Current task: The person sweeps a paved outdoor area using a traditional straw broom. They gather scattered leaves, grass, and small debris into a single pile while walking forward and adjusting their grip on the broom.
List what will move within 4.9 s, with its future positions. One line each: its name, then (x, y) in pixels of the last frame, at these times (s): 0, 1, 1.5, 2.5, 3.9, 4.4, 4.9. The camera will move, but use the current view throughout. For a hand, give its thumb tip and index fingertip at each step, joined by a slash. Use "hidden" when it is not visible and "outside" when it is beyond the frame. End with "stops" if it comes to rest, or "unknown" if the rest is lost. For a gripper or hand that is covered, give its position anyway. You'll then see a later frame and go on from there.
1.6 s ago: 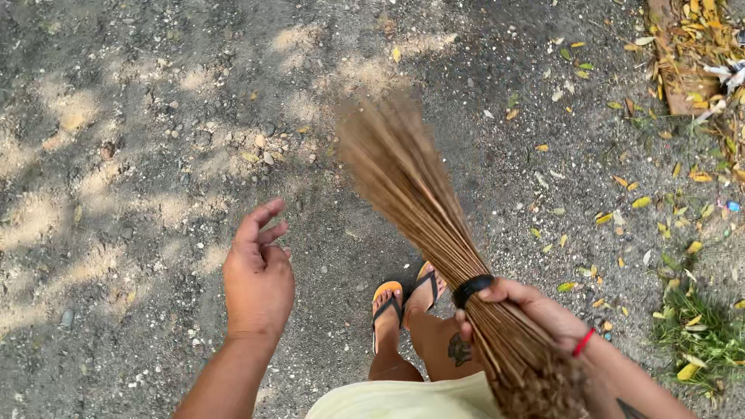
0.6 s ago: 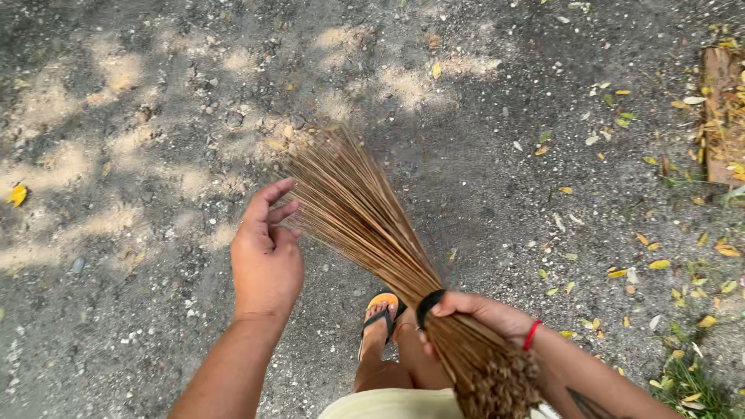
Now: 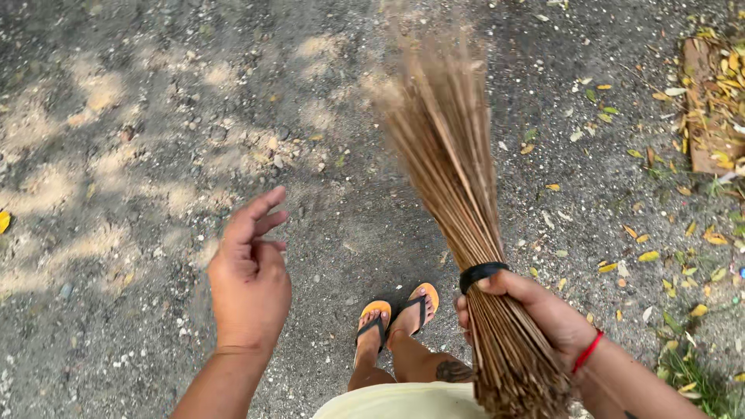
straw broom: (471, 239) (441, 146) (566, 101) (576, 159) (571, 258) outside (591, 193)
left hand: (261, 243)/(278, 193) (393, 73)/outside outside outside outside (602, 33)/(665, 36) outside/(631, 4)
right hand: (485, 284)/(467, 294) (453, 176)/(433, 196) (539, 103)/(524, 114) (544, 171)/(526, 183) (558, 268)/(530, 270) outside/(406, 418) (593, 200)/(567, 193)

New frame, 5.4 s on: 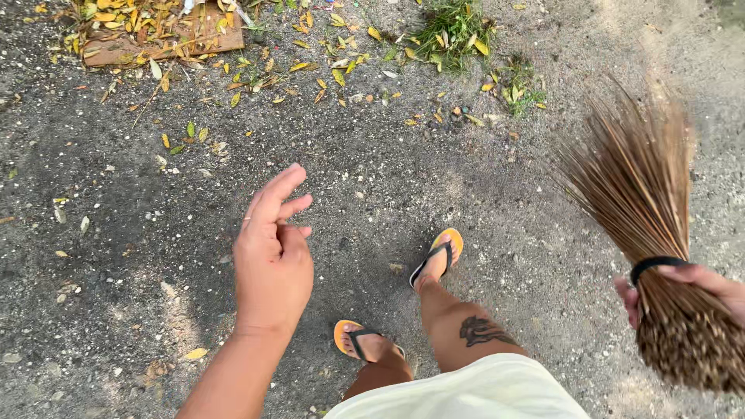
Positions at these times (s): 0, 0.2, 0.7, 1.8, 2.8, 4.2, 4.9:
straw broom: (654, 244) (599, 214) (491, 122) (602, 132) (616, 70) outside outside
clump of green grass: (452, 33) (452, 33) (452, 33) outside outside outside outside
left hand: (284, 230)/(299, 169) (288, 226)/(301, 165) (379, 113)/(391, 47) (463, 35)/outside outside outside outside
right hand: (653, 265)/(625, 272) (592, 207)/(576, 224) (538, 156)/(515, 178) (662, 196)/(630, 175) (688, 79)/(650, 108) outside/(718, 23) outside

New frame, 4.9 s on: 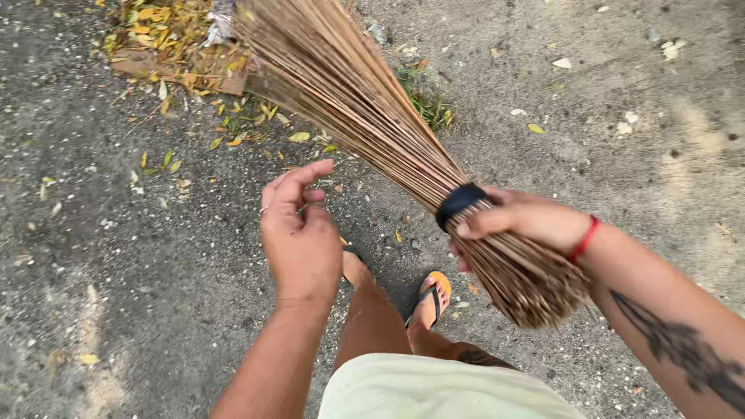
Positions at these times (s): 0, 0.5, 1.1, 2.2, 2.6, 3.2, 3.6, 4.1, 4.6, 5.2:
straw broom: (425, 169) (591, 207) (353, 103) (306, 53) (386, 165) (387, 57) (497, 23) outside (459, 32) outside
clump of green grass: (419, 99) (343, 76) (234, 54) (133, 18) outside outside outside outside outside outside
left hand: (318, 216)/(332, 173) (260, 181)/(273, 136) (160, 137)/(172, 94) (97, 139)/(99, 93) (143, 138)/(142, 95) (125, 111)/(126, 67) (137, 116)/(132, 70) (176, 24)/outside (203, 45)/(197, 2) outside
right hand: (465, 229)/(453, 219) (569, 245)/(585, 261) (373, 158)/(385, 159) (333, 96)/(344, 99) (380, 201)/(398, 220) (438, 99)/(435, 129) (490, 42)/(496, 77) (490, 5)/(478, 44) (480, 59)/(485, 49) (539, 40)/(548, 5)

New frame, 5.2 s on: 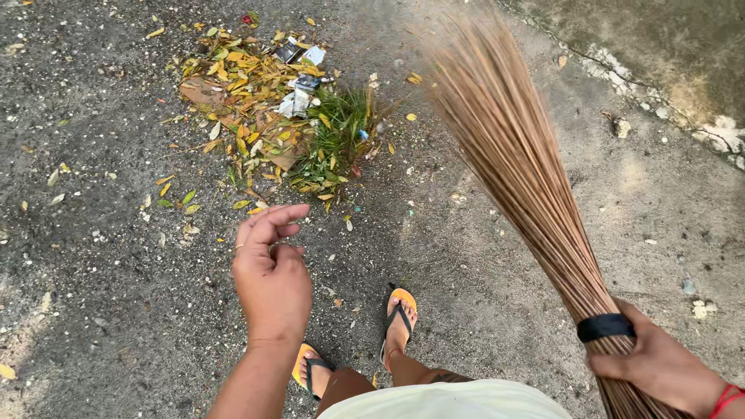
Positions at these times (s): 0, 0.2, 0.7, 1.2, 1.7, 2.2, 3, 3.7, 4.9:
straw broom: (559, 239) (511, 269) (496, 215) (418, 179) (393, 133) (610, 40) (587, 36) (533, 14) (370, 166)
clump of green grass: (338, 137) (338, 137) (292, 142) (270, 96) (290, 135) (318, 120) stops
pile of yellow leaves and litter: (250, 99) (250, 99) (250, 99) (250, 99) (207, 34) (252, 92) stops
left hand: (287, 253)/(305, 210) (266, 270)/(282, 230) (248, 259)/(263, 218) (201, 213)/(215, 169) (198, 136)/(212, 95) (262, 106)/(272, 71) (355, 49)/(357, 10) (343, 48)/(348, 9) (390, 152)/(372, 159)
right hand: (588, 362)/(607, 310) (511, 304)/(516, 307) (555, 307)/(548, 279) (425, 186)/(424, 213) (432, 166)/(424, 172) (583, 80)/(585, 110) (633, 88)/(642, 80) (621, 54)/(599, 58) (486, 181)/(438, 168)

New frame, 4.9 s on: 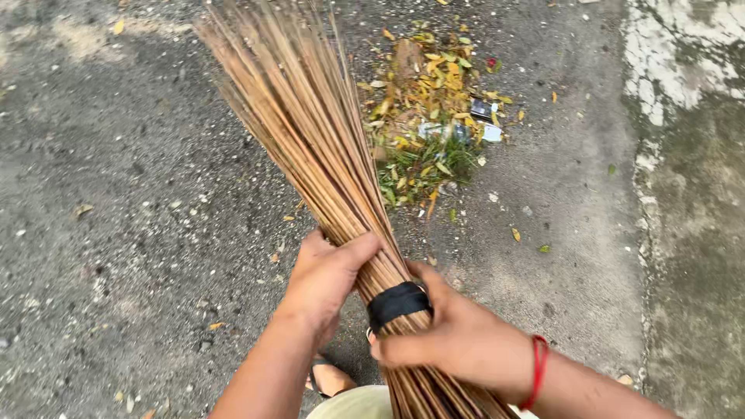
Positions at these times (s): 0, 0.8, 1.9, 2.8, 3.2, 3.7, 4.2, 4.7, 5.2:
straw broom: (355, 227) (286, 335) (469, 301) (154, 239) (267, 126) (145, 89) (117, 7) outside outside
left hand: (377, 239)/(371, 226) (176, 381)/(181, 366) (149, 372)/(156, 333) (120, 231)/(162, 244) (131, 176)/(143, 183) (73, 87)/(80, 96) outside/(8, 4) outside outside
right hand: (381, 351)/(389, 294) (300, 338)/(306, 358) (477, 338)/(492, 356) (155, 243)/(163, 273) (254, 124)/(262, 149) (158, 98)/(163, 123) (86, 34)/(93, 65) outside/(121, 16) outside

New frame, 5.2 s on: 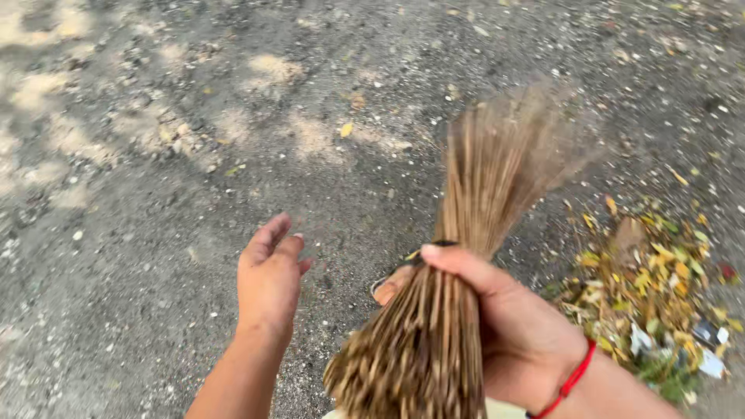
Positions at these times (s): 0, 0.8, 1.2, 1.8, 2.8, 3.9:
straw broom: (460, 250) (298, 130) (385, 144) (429, 91) (532, 83) outside
left hand: (295, 237)/(289, 217) (207, 134)/(186, 121) (271, 92)/(248, 68) (293, 79)/(278, 51) outside outside
right hand: (437, 257)/(410, 285) (268, 162)/(258, 183) (367, 158)/(358, 177) (435, 97)/(421, 115) (548, 89)/(524, 103) outside

